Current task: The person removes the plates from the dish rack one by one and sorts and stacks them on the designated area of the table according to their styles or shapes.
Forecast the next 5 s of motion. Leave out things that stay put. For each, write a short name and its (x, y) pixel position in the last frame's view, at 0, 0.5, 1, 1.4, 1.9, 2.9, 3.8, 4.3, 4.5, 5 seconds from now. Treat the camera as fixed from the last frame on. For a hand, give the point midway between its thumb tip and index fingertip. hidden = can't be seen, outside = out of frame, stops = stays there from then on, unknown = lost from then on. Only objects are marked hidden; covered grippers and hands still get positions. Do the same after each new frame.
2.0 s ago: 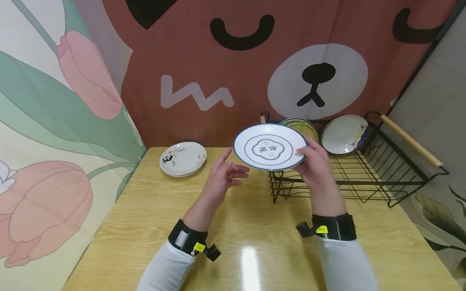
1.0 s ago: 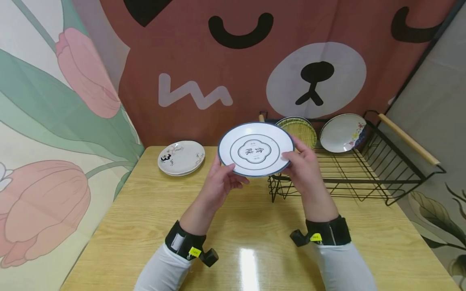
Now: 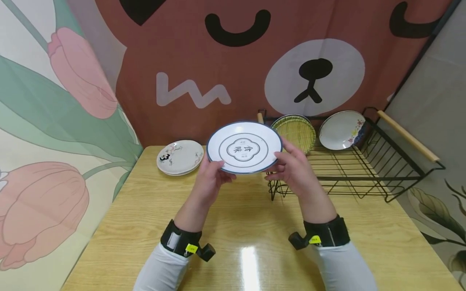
white plate with blue rim: (244, 148) (234, 145) (222, 140) (210, 138) (195, 141) (177, 155) (179, 156) stops
left hand: (223, 151) (215, 148) (203, 146) (193, 146) (178, 150) (163, 164) (166, 166) stops
right hand: (276, 142) (269, 146) (258, 152) (245, 152) (233, 154) (224, 170) stops

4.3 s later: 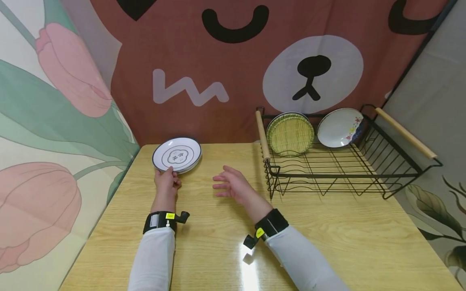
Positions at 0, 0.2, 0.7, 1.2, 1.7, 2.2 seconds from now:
left hand: (166, 165) (167, 166) (164, 165) (155, 151) (157, 140) (174, 137)
right hand: (223, 170) (224, 170) (223, 170) (211, 160) (215, 140) (238, 120)

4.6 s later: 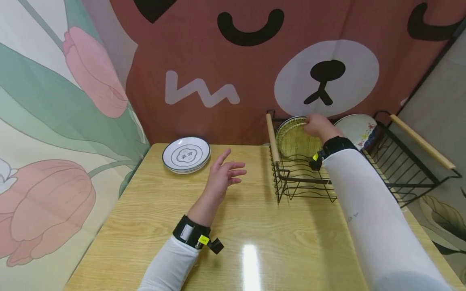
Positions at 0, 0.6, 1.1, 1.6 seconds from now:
round woven bamboo plate: (299, 140) (300, 141) (302, 138) (305, 123)
right hand: (309, 125) (310, 125) (315, 120) (318, 107)

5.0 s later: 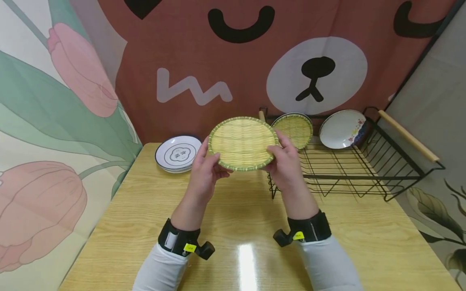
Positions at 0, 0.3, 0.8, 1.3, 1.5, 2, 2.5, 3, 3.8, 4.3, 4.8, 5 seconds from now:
round woven bamboo plate: (244, 144) (238, 143) (229, 141) (224, 139) (224, 142) (228, 150) (232, 156) stops
left hand: (218, 142) (214, 142) (208, 142) (205, 145) (209, 147) (214, 156) (219, 161) (221, 163) (223, 166) (221, 166) (221, 166) (217, 164)
right hand: (271, 135) (263, 136) (253, 139) (248, 142) (247, 144) (248, 155) (251, 161) (250, 163) (252, 164) (245, 165) (251, 166) (250, 168)

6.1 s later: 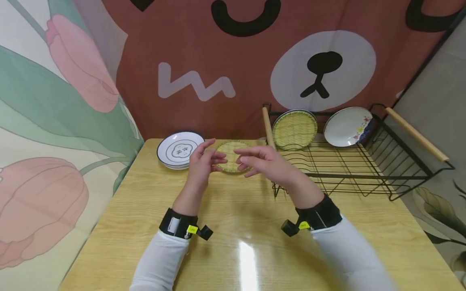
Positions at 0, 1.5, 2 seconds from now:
left hand: (217, 144) (230, 145) (230, 145)
right hand: (240, 155) (298, 109) (302, 113)

